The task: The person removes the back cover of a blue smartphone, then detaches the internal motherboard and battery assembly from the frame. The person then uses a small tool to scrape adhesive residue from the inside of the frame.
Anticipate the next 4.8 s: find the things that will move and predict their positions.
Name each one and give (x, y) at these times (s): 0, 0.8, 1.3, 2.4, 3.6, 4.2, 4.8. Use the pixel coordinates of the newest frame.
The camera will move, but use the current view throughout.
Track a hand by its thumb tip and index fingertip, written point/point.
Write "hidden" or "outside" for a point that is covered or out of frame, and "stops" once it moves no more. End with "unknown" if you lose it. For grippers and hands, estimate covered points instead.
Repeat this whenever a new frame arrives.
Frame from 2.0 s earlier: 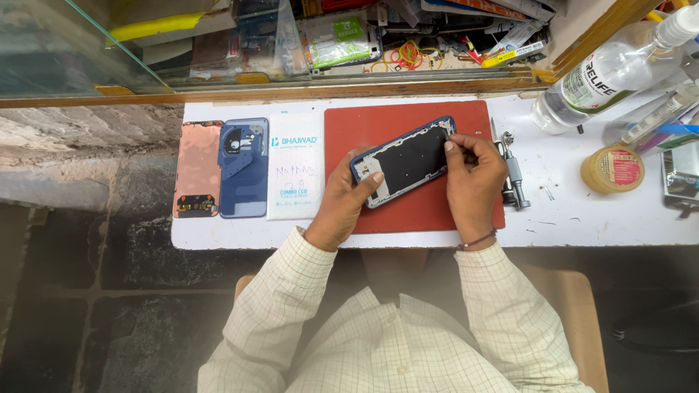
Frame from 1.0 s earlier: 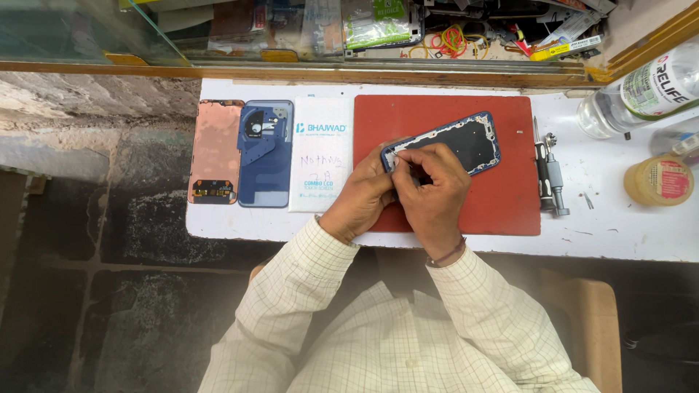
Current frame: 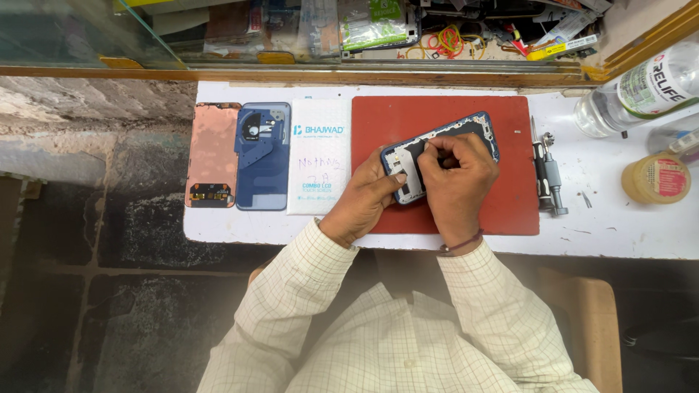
small metal scraping blade: (425, 143) (482, 122) (473, 123) (393, 159) (474, 119) hidden hidden
right hand: (429, 147)/(430, 144) (487, 124)/(489, 122) (477, 127)/(480, 125) (402, 160)/(402, 156) (480, 122)/(484, 122) (459, 131)/(460, 132) (412, 149)/(413, 147)

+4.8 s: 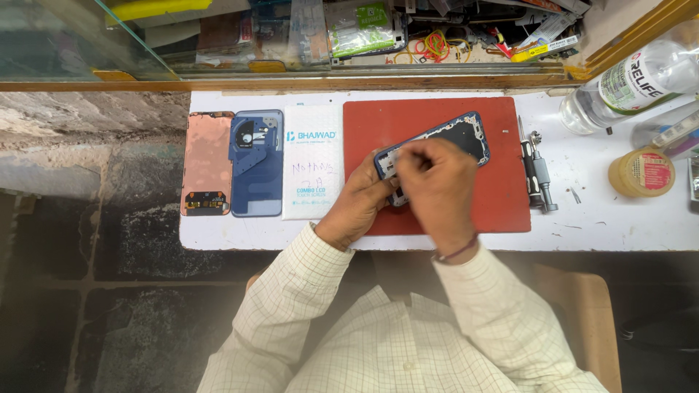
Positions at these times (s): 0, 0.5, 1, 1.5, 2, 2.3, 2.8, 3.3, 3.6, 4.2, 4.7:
blue smartphone frame: (431, 159) (430, 160) (430, 160) (431, 160) (431, 160) (429, 161) (429, 162) (428, 161) (427, 161) (427, 161) (417, 160)
small metal scraping blade: hidden (476, 115) (438, 134) (392, 156) (436, 133) (469, 118) (464, 127) (453, 131) (453, 131) (450, 131) (441, 130)
left hand: (397, 179)/(403, 154) (396, 178)/(401, 156) (395, 178)/(400, 156) (396, 177)/(401, 154) (394, 181)/(399, 156) (394, 181)/(399, 157) (393, 179)/(399, 156) (393, 180)/(397, 156) (392, 181)/(396, 155) (391, 180)/(395, 156) (381, 179)/(386, 156)
right hand: (405, 152)/(405, 150) (484, 112)/(485, 113) (418, 155)/(419, 147) (400, 157)/(398, 150) (445, 135)/(445, 128) (480, 120)/(481, 113) (469, 132)/(473, 130) (455, 135)/(457, 133) (455, 135)/(456, 134) (453, 135)/(455, 133) (444, 135)/(446, 134)

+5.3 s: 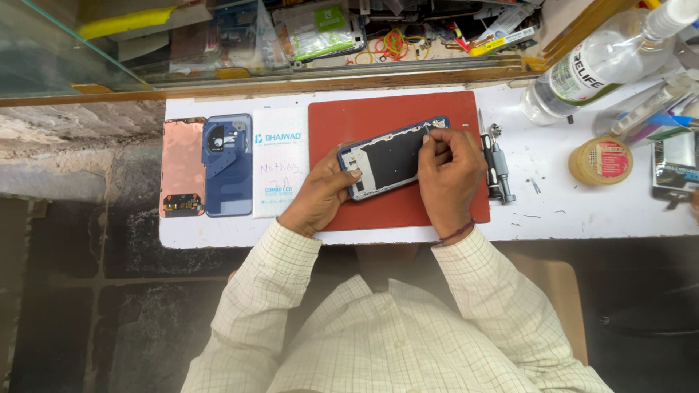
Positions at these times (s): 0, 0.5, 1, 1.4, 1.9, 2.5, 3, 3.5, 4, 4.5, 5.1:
small metal scraping blade: (427, 131) (435, 137) (431, 141) (429, 144) (431, 143) (429, 144) (429, 142) (425, 143) (433, 140) (416, 145) (443, 137)
right hand: (428, 138)/(430, 139) (434, 144)/(437, 146) (434, 147)/(437, 153) (431, 150)/(432, 154) (430, 149)/(432, 153) (432, 148)/(432, 152) (430, 147)/(431, 150) (431, 147)/(431, 150) (433, 146)/(433, 149) (424, 149)/(425, 152) (444, 141)/(445, 146)

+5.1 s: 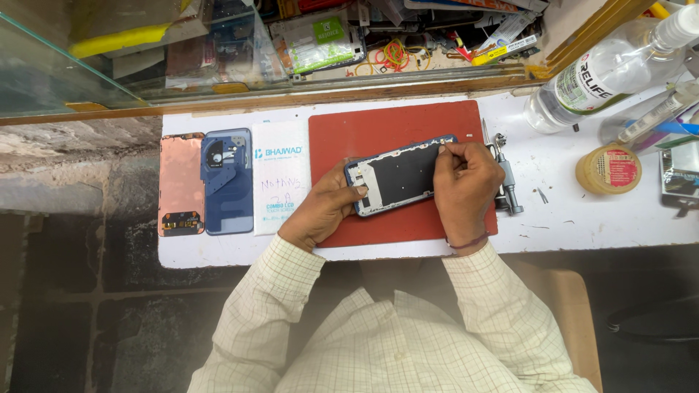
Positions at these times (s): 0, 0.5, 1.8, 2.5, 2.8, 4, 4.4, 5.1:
small metal scraping blade: (443, 144) (425, 150) (428, 148) (375, 166) (357, 172) (443, 141) (458, 138) (472, 138)
right hand: (445, 148)/(446, 153) (434, 154)/(434, 156) (429, 153)/(430, 155) (374, 171)/(379, 174) (361, 178)/(363, 176) (448, 145)/(450, 146) (462, 143)/(464, 143) (475, 147)/(477, 148)

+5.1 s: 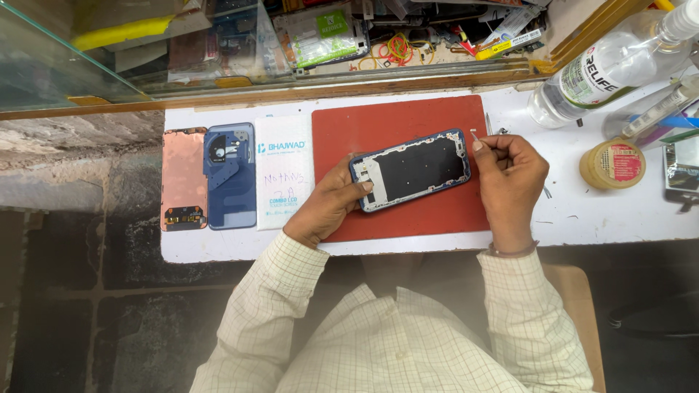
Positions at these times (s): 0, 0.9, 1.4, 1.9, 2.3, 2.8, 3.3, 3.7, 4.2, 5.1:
blue smartphone frame: (410, 170) (382, 149) (388, 138) (397, 138) (396, 137) (392, 134) (396, 129) (401, 140) (401, 141) (407, 139)
small metal scraping blade: (474, 134) (456, 144) (439, 145) (441, 156) (446, 150) (453, 141) (432, 128) (413, 86) (407, 90) (385, 106)
left hand: (370, 183)/(377, 160) (348, 120)/(366, 110) (321, 87)/(380, 80) (351, 92)/(392, 79) (347, 86)/(393, 77) (328, 86)/(385, 72) (351, 59)/(410, 60) (365, 71)/(413, 71) (366, 73)/(415, 72) (370, 74)/(415, 73)
right hand: (477, 144)/(479, 144) (462, 145)/(462, 140) (450, 147)/(449, 143) (451, 160)/(448, 154) (457, 141)/(447, 133) (457, 150)/(458, 141) (434, 134)/(435, 127) (413, 93)/(416, 87) (409, 97)/(411, 90) (388, 110)/(389, 105)

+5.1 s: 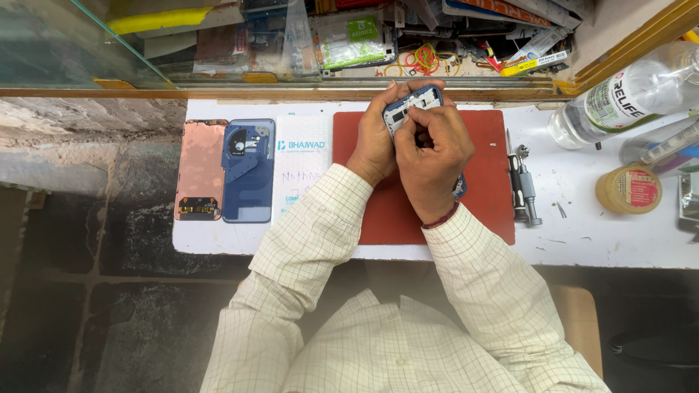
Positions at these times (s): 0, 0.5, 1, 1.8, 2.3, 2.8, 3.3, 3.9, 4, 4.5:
small metal scraping blade: (406, 114) (418, 103) (423, 102) (414, 107) (416, 105) (414, 107) (416, 104) (409, 109) (408, 110) (423, 104)
right hand: (409, 118)/(410, 113) (424, 112)/(426, 105) (426, 110)/(428, 105) (417, 113)/(420, 109) (417, 110)/(422, 108) (417, 111)/(422, 109) (417, 110)/(422, 108) (413, 114)/(417, 110) (412, 114)/(416, 109) (424, 108)/(428, 107)

